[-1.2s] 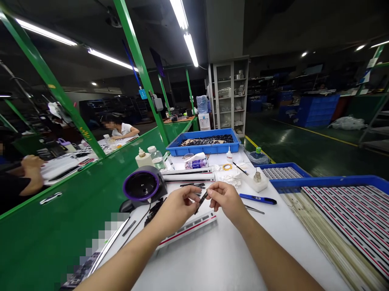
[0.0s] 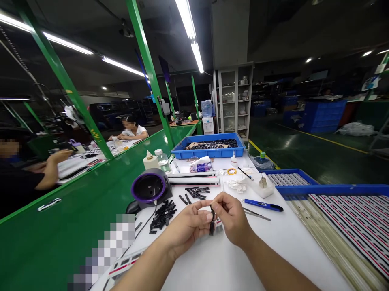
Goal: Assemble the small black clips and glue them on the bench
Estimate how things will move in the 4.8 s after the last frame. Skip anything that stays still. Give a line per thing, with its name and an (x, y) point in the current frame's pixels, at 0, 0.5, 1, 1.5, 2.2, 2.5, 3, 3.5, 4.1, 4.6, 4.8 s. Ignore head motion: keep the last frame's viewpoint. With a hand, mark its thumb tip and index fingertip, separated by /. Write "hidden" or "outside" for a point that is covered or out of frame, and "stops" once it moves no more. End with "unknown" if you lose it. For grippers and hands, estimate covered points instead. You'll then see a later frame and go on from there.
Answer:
long black plastic strip: (212, 221) (214, 219) (213, 223) (216, 219) (213, 221) (205, 213) (203, 203) (217, 203) (192, 216) (192, 211) (192, 211)
small black clip: hidden hidden hidden hidden hidden (224, 194) (234, 224) stops
left hand: (213, 215)/(213, 204) (217, 210)/(215, 203) (216, 213)/(220, 206) (223, 210)/(224, 197) (218, 209)/(211, 195) (207, 202)/(203, 191) (201, 205)/(197, 207) (216, 205)/(211, 199) (204, 198)/(200, 195) (183, 222)/(185, 212) (211, 252)/(215, 222)
right hand: (213, 203)/(214, 211) (216, 202)/(216, 210) (215, 205)/(215, 212) (219, 204)/(218, 209) (218, 214)/(215, 219) (227, 188)/(228, 195) (225, 202)/(225, 205) (222, 195)/(223, 200) (222, 202)/(221, 206) (212, 203)/(213, 204) (215, 200)/(216, 201)

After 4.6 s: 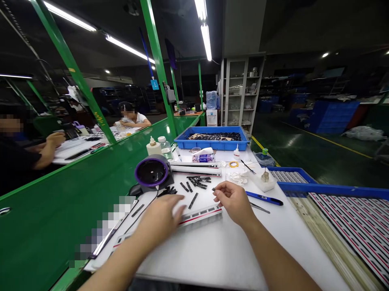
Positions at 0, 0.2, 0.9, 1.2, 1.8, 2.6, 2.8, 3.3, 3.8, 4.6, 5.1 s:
white model train car shell with red stripe: (172, 226) (168, 225) (165, 222) (165, 223) (169, 222) (169, 223) (168, 222) (168, 223) (168, 223) (164, 221) (168, 223)
small black clip: (215, 190) (216, 189) (214, 207) (212, 206) (215, 205) (215, 206) (214, 204) (214, 204) (214, 204) (212, 199) (213, 203)
translucent white glue squeeze bottle: (225, 186) (225, 186) (225, 186) (225, 186) (226, 187) (249, 174) (242, 184) (234, 191) (234, 191) (227, 183) (225, 179)
left hand: (184, 207)/(186, 198) (210, 236)/(215, 210) (200, 217)/(203, 206) (198, 217)/(205, 215) (210, 212)/(216, 211) (211, 212)/(217, 210) (211, 210)/(216, 209) (212, 210)/(218, 210) (212, 209)/(217, 210) (212, 204)/(218, 206) (211, 209)/(217, 209)
right hand: (214, 191)/(215, 193) (217, 189)/(218, 190) (220, 211)/(215, 214) (219, 213)/(214, 214) (225, 189)/(224, 180) (247, 171)/(244, 174) (237, 177)/(234, 186) (224, 185)/(225, 194) (226, 183)/(226, 193) (223, 183)/(226, 179) (226, 184)/(225, 168)

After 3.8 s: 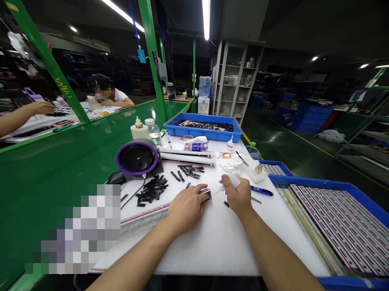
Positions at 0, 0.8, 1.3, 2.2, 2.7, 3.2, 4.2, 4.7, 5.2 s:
white model train car shell with red stripe: (158, 217) (155, 214) (158, 216) (163, 208) (161, 211) stops
translucent white glue squeeze bottle: (230, 182) (222, 174) (220, 169) (220, 177) (214, 175) (245, 165) (231, 179) stops
right hand: (224, 174)/(222, 184) (219, 173)/(221, 170) (221, 175)/(221, 158) (260, 160)/(261, 160) (211, 181)/(211, 168) (247, 163)/(240, 156) (223, 174)/(220, 182) stops

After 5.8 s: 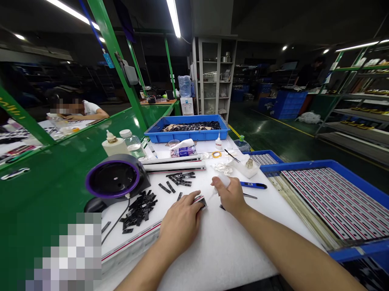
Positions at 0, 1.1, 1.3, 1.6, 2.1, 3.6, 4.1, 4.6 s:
translucent white glue squeeze bottle: (222, 183) (222, 182) (232, 174) (237, 161) (214, 179) stops
thin needle applicator: hidden hidden hidden hidden hidden (262, 155) (211, 192) (208, 193)
right hand: (214, 178)/(212, 188) (213, 179)/(212, 188) (234, 163)/(225, 174) (236, 158)/(235, 159) (213, 181)/(212, 173) (270, 146)/(270, 149) (213, 181)/(217, 185) (207, 188)/(211, 190)

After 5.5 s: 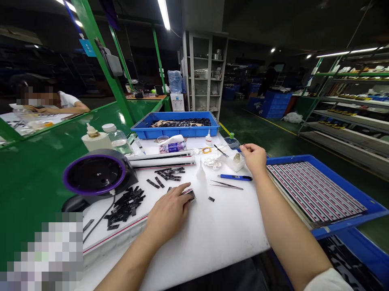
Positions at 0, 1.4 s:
left hand: (188, 201)/(193, 200) (200, 213)/(195, 207)
right hand: (241, 146)/(241, 148) (214, 201)/(207, 202)

